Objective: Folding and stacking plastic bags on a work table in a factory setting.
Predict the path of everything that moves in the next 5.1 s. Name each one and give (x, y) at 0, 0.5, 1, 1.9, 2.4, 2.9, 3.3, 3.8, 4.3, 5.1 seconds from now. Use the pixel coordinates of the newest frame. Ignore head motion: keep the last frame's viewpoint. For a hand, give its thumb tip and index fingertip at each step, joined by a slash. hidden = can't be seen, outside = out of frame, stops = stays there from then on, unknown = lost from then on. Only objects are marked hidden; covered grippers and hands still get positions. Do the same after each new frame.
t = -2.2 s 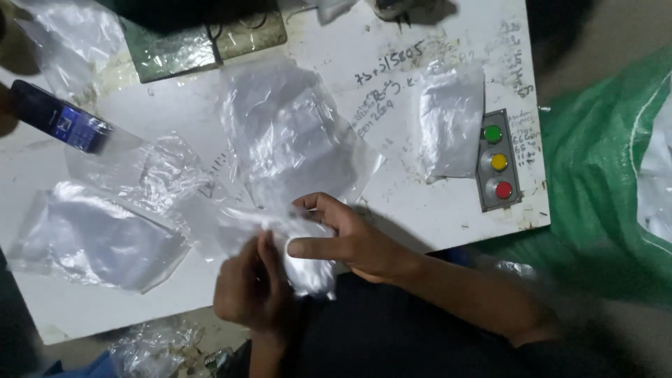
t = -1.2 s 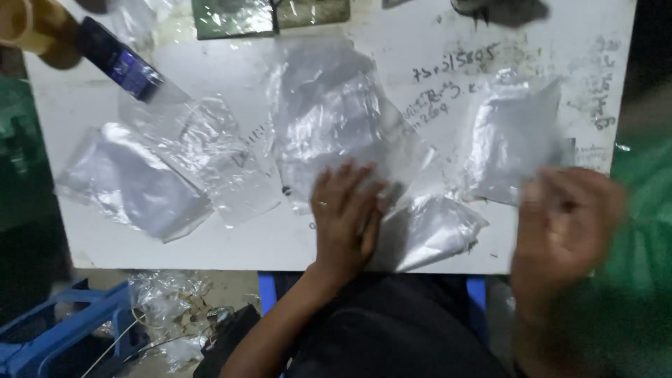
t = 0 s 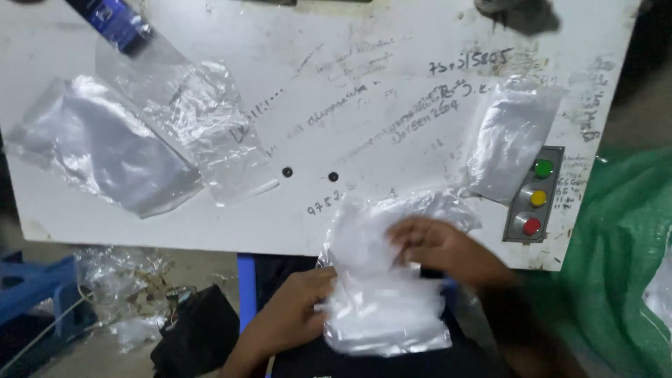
bundle of clear plastic bags: (383, 289) (387, 281) (351, 258) (331, 195) (361, 194) (351, 192) (329, 191) (325, 175) (303, 169) (320, 174)
clear plastic sleeve bag: hidden hidden hidden hidden (122, 168) (119, 164) (297, 205) (304, 152) (298, 159) hidden
left hand: (351, 301)/(359, 298) (351, 303)/(364, 299) (337, 258)/(300, 290) (340, 225)/(328, 186) (174, 186)/(165, 193) (178, 188)/(181, 193) (269, 166)/(295, 180) (327, 185)/(329, 185) (348, 205)/(339, 196) (342, 204)/(327, 162)
right hand: (408, 266)/(390, 246) (435, 209)/(415, 192) (443, 256)/(417, 255) (357, 223)/(370, 187) (351, 207)/(358, 174) (353, 204)/(360, 180) (335, 197)/(343, 176) (337, 191)/(350, 164) (345, 192)/(336, 187) (338, 184)/(347, 161)

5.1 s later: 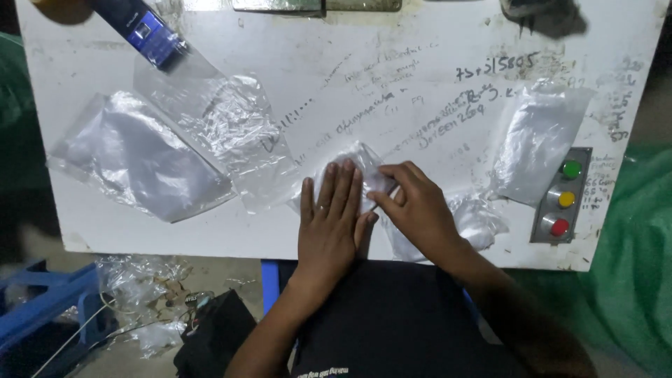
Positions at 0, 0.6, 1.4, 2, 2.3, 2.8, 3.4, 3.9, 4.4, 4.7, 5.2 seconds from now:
small packet of folded plastic bags: (472, 223) (472, 223) (472, 223) (472, 223) (472, 223) (472, 223) (472, 223) (450, 202) (410, 187) (412, 192) (396, 214)
bundle of clear plastic bags: (355, 184) (369, 214) (359, 225) (367, 191) (371, 176) (394, 187) hidden hidden hidden hidden hidden
left hand: (374, 212)/(359, 172) (363, 206)/(359, 194) (345, 200)/(332, 195) (352, 213)/(339, 218) (370, 199)/(371, 216) (414, 209)/(407, 217) (448, 216)/(439, 205) (419, 229)/(429, 205) (390, 177)/(395, 138) (391, 189)/(390, 179) (380, 206)/(373, 195)
right hand: (369, 193)/(377, 170) (379, 217)/(383, 172) (366, 205)/(368, 196) (521, 55)/(542, 36) outside (445, 183)/(450, 202) (625, 246)/(645, 257) (461, 209)/(452, 222) (408, 191)/(421, 158) (406, 221)/(419, 175) (399, 205)/(403, 201)

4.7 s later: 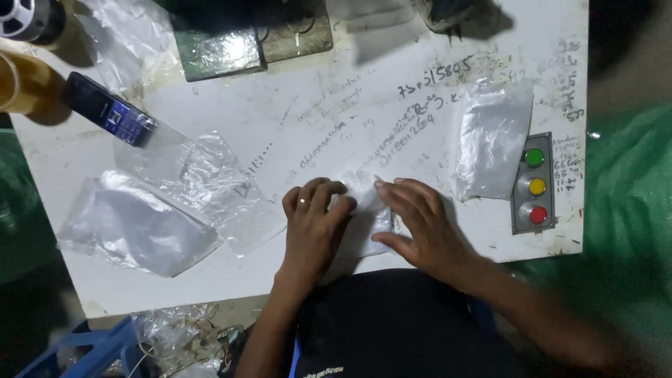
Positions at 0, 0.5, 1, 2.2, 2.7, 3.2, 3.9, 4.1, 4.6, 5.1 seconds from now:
small packet of folded plastic bags: (364, 215) (357, 240) (346, 216) (490, 202) hidden hidden hidden hidden hidden hidden
single flat transparent bag: hidden hidden hidden hidden (334, 30) (319, 172) stops
bundle of clear plastic bags: hidden hidden hidden hidden hidden hidden outside outside (453, 91) (465, 170)
bundle of clear plastic bags: hidden hidden hidden hidden hidden hidden outside outside (290, 144) (283, 145)
narrow stack of plastic bags: (491, 140) (491, 140) (491, 140) (491, 140) (491, 140) (476, 153) (470, 160) stops
left hand: (353, 212)/(350, 203) (347, 229)/(339, 221) (336, 239)/(321, 249) (392, 194)/(386, 193) (299, 40)/(295, 47) (285, 182)/(215, 154) outside outside (274, 118)/(239, 97) (433, 188)/(481, 178)
right hand: (374, 239)/(374, 196) (363, 226)/(369, 220) (477, 7)/(499, 2) (511, 209)/(522, 223) (606, 179)/(618, 163) (485, 118)/(485, 100) outside outside (485, 114)/(494, 102) (505, 202)/(498, 183)

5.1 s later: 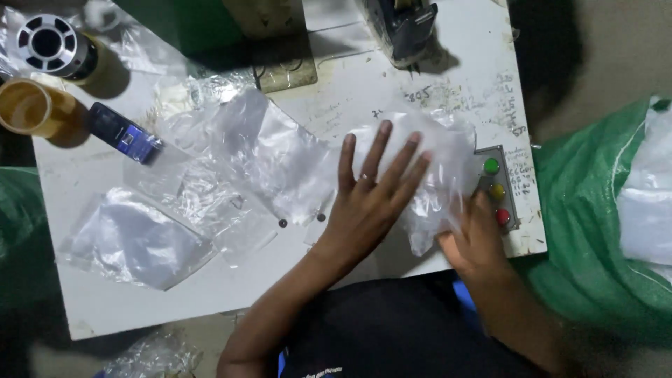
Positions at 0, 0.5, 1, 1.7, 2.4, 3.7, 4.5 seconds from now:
bundle of clear plastic bags: (425, 168) (368, 200) (387, 256) (366, 278) (350, 241) (347, 214) (297, 258)
clear plastic sleeve bag: hidden hidden hidden hidden hidden (159, 241) (239, 287)
left hand: (398, 179)/(433, 164) (386, 213)/(355, 231) (365, 273)/(360, 257) (352, 305)/(345, 289) (348, 254)/(301, 216) (157, 256)/(170, 254) (233, 285)/(226, 288)
right hand: (463, 197)/(457, 184) (388, 196)/(398, 192) (409, 264)/(392, 245) (350, 227)/(360, 180) (370, 258)/(363, 243) (340, 226)/(347, 196) (305, 274)/(298, 249)

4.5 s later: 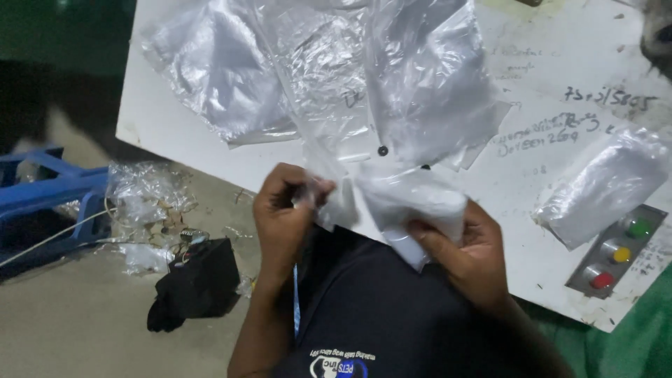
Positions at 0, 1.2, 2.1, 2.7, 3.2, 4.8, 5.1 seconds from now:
bundle of clear plastic bags: (412, 205) (436, 207) (472, 210) (449, 229) (455, 234) (467, 203) (475, 203)
clear plastic sleeve bag: (331, 194) (469, 203) hidden hidden hidden hidden hidden
left hand: (324, 188)/(318, 187) (538, 254)/(535, 239) (494, 194)/(523, 167) (475, 207)/(471, 199) (476, 215)/(470, 208) (499, 237)/(498, 236) (510, 232)/(508, 236)
right hand: (412, 227)/(417, 196) (476, 249)/(465, 239) (502, 216)/(544, 189) (485, 228)/(491, 211) (489, 222)/(491, 207) outside outside/(670, 140)

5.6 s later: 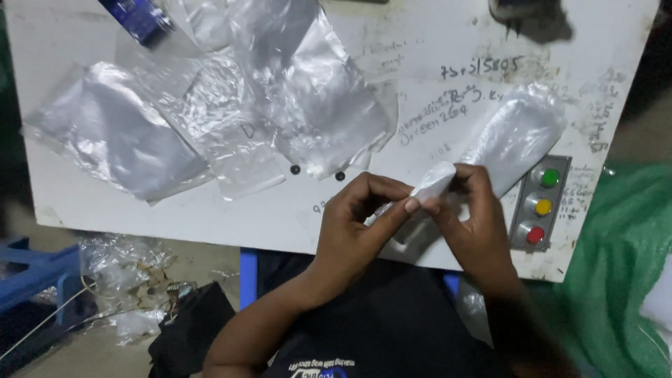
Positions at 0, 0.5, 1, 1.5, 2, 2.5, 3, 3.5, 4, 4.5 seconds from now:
bundle of clear plastic bags: (430, 189) (477, 109) stops
bundle of clear plastic bags: (315, 89) (315, 89) (308, 73) (334, 65) (368, 242) (364, 246) (322, 187) (376, 185) (455, 160) (350, 194)
clear plastic sleeve bag: hidden hidden hidden hidden hidden hidden hidden (134, 142) (310, 188) (299, 197)
left hand: (415, 203)/(404, 196) (327, 106)/(228, 81) (305, 66)/(232, 52) (323, 92)/(294, 93) (339, 249)/(313, 269) (345, 254)/(328, 217) (309, 193)/(317, 176) (181, 169)/(168, 179) (300, 178)/(304, 175) (262, 187)/(266, 190)
right hand: (423, 198)/(443, 178) (372, 125)/(398, 70) (335, 162)/(321, 124) (341, 170)/(393, 88) (413, 221)/(409, 189) (389, 274)/(355, 237) (340, 229)/(333, 186) (352, 190)/(357, 173) (421, 176)/(444, 141) (349, 202)/(348, 184)

